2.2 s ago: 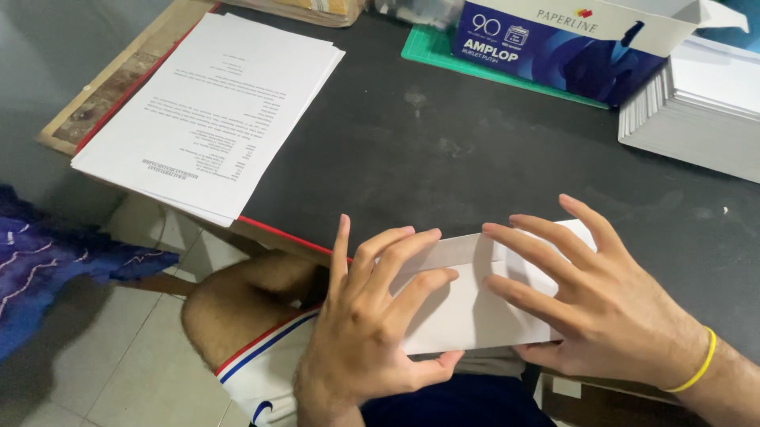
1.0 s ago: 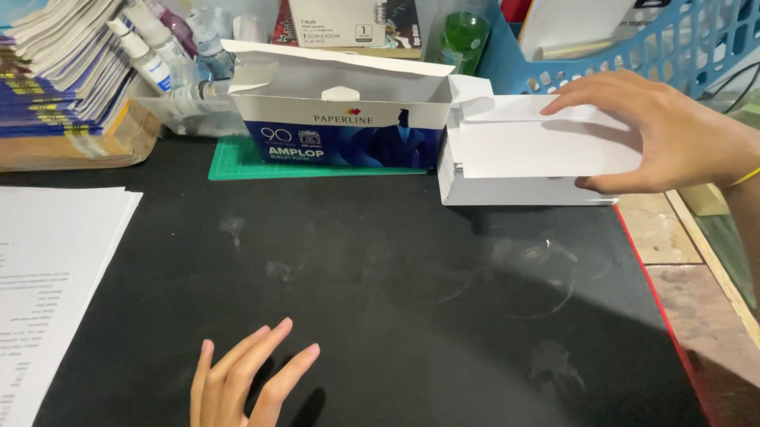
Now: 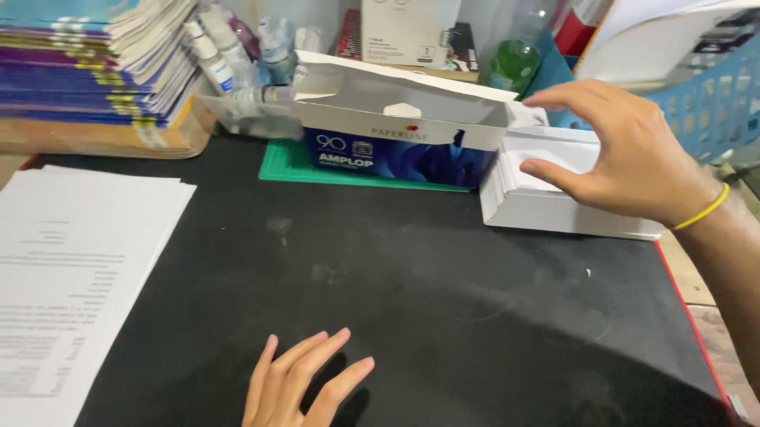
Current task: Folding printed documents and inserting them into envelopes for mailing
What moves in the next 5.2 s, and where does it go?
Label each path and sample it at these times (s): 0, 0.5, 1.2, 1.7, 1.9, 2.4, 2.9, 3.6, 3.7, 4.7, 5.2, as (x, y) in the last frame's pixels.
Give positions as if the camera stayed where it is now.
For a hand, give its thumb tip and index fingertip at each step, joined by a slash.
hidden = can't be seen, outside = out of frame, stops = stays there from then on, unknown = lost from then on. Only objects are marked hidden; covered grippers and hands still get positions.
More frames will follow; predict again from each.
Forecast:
blue and white Paperline envelope box: (401, 136) (394, 145) (612, 120) (653, 133) (643, 133) (653, 132) (551, 152) hidden hidden hidden hidden
stack of printed documents: (69, 285) (69, 285) (69, 285) (69, 285) (69, 285) (69, 285) (69, 285) (86, 266) (82, 263) (70, 321) (272, 304)
printed letter sheet: (69, 285) (69, 285) (69, 285) (69, 285) (69, 285) (69, 285) (69, 285) (96, 260) (93, 257) (99, 304) (297, 284)
left hand: outside/(374, 358) outside/(354, 370) (497, 210)/(466, 107) (541, 138)/(533, 90) (546, 134)/(533, 87) (538, 156)/(521, 110) (330, 385)/(299, 306) outside outside outside outside
right hand: (527, 167)/(534, 106) (452, 153)/(437, 101) (702, 110)/(732, 57) (715, 139)/(729, 70) (692, 144)/(708, 95) (706, 147)/(741, 81) unknown

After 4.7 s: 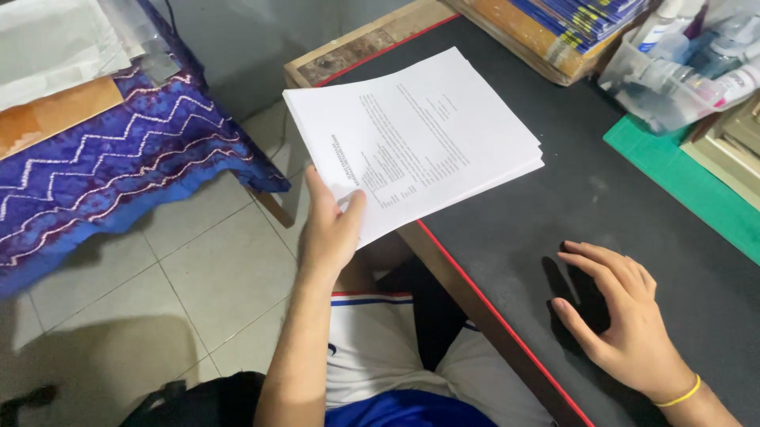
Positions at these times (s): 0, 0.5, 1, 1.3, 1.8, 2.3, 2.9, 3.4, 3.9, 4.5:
stack of printed documents: (410, 140) (544, 236) (635, 202) (623, 185) (591, 206) (540, 231) (439, 144) (395, 108) (412, 105) (405, 123)
printed letter sheet: (410, 140) (544, 236) (630, 201) (617, 184) (583, 205) (535, 231) (432, 146) (391, 113) (406, 113) (417, 128)
left hand: (353, 193)/(338, 164) (404, 244)/(402, 190) (510, 211)/(485, 162) (521, 177)/(497, 151) (507, 184)/(499, 164) (465, 207)/(460, 200) (381, 159)/(374, 140) (334, 129)/(309, 108) (365, 121)/(325, 96) (361, 187)/(393, 157)
right hand: (559, 305)/(563, 261) (695, 274)/(651, 240) (737, 268)/outside (715, 266)/outside (717, 272)/outside (646, 271)/(661, 250) (652, 271)/(668, 231) (640, 275)/(651, 232) (641, 284)/(649, 248) (648, 318)/(650, 285)

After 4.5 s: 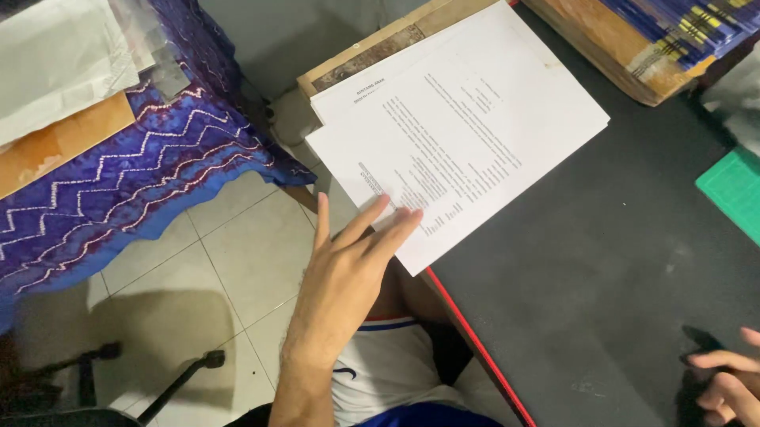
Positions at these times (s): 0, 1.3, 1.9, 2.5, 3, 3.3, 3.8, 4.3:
printed letter sheet: (457, 136) (719, 319) (734, 362) outside outside outside outside outside
left hand: (378, 243)/(416, 214) (587, 235)/(575, 188) (609, 279)/(612, 218) outside/(694, 260) outside outside outside outside
right hand: (721, 380)/(732, 341) outside outside outside outside outside outside outside

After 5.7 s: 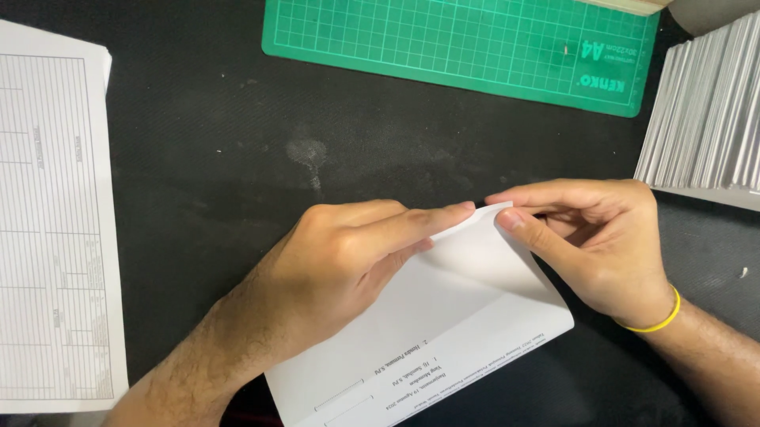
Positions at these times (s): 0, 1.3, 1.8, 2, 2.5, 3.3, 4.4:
printed letter sheet: (433, 320) (451, 252) (452, 249) (447, 248) (411, 264) (401, 260) (400, 261)
left hand: (415, 249)/(463, 209) (302, 252)/(330, 183) (283, 251)/(328, 203) (279, 242)/(331, 192) (250, 239)/(298, 189) (245, 225)/(309, 187) (218, 249)/(337, 211)
right hand: (503, 220)/(497, 201) (570, 155)/(573, 137) (571, 151)/(570, 132) (566, 153)/(567, 137) (531, 180)/(529, 167) (518, 182)/(523, 163) (507, 185)/(483, 179)

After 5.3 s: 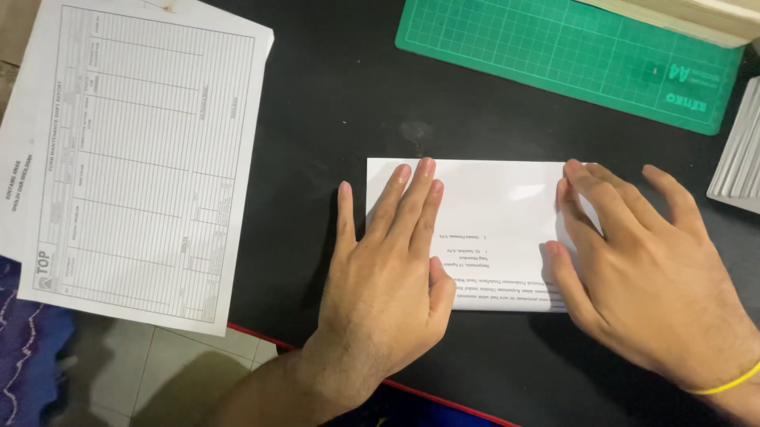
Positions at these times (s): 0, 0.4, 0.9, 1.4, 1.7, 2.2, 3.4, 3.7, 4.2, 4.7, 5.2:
printed letter sheet: (481, 235) (478, 236) (468, 239) (473, 242) (472, 242) (465, 245) (475, 237) (473, 239) (476, 227) stops
left hand: (436, 263)/(436, 183) (414, 253)/(433, 182) (421, 301)/(439, 193) (418, 305)/(439, 193) (396, 316)/(436, 193) (355, 330)/(437, 199) (355, 318)/(438, 191) (412, 293)/(408, 183) (419, 243)/(368, 148) (412, 235)/(401, 164) (410, 235)/(413, 196)
right hand: (551, 247)/(566, 196) (512, 252)/(578, 192) (438, 292)/(540, 239) (502, 322)/(569, 243) (578, 325)/(562, 186) (469, 308)/(585, 253) (549, 312)/(581, 285) (546, 311)/(577, 277) (538, 297)/(577, 268) (535, 250)/(585, 261) (532, 249)/(582, 262)

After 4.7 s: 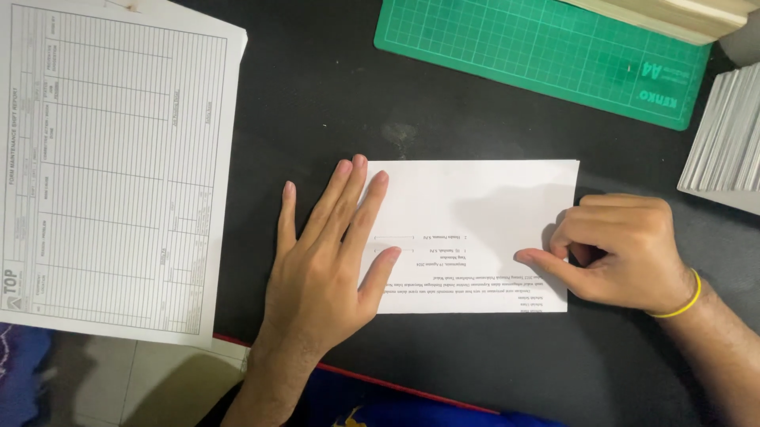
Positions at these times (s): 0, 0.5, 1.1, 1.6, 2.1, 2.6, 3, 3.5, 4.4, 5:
left hand: (397, 245)/(383, 177) (395, 246)/(397, 213) (384, 235)/(354, 194) (397, 274)/(391, 264) (491, 297)/(496, 304) (493, 304)/(497, 303) (491, 305)/(496, 305) (493, 308)/(496, 307) (476, 327)/(482, 316) (453, 324)/(460, 306)
right hand: (517, 255)/(565, 265) (515, 255)/(562, 266) (561, 234)/(646, 150) (581, 233)/(567, 252) (571, 303)/(540, 292) (555, 292)/(540, 278) (551, 294)/(539, 280) (550, 298)/(538, 284) (541, 294)/(532, 280) (554, 290)/(544, 274)

